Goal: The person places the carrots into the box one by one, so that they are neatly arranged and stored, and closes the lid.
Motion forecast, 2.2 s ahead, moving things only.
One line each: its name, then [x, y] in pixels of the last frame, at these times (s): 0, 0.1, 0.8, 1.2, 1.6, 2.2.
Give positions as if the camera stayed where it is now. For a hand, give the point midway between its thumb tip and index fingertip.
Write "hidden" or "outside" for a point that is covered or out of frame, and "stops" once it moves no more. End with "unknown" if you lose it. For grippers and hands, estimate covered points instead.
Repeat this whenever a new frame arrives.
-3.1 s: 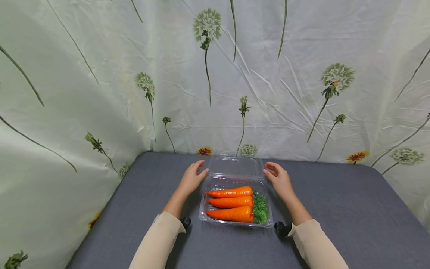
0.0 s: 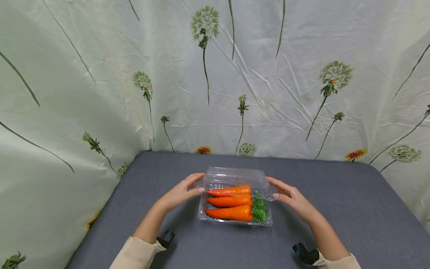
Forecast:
clear plastic box lid: [236, 182] [237, 185] [234, 197] stops
left hand: [203, 183] [203, 186] [202, 200] [203, 203] stops
right hand: [268, 187] [268, 189] [264, 203] [263, 205] stops

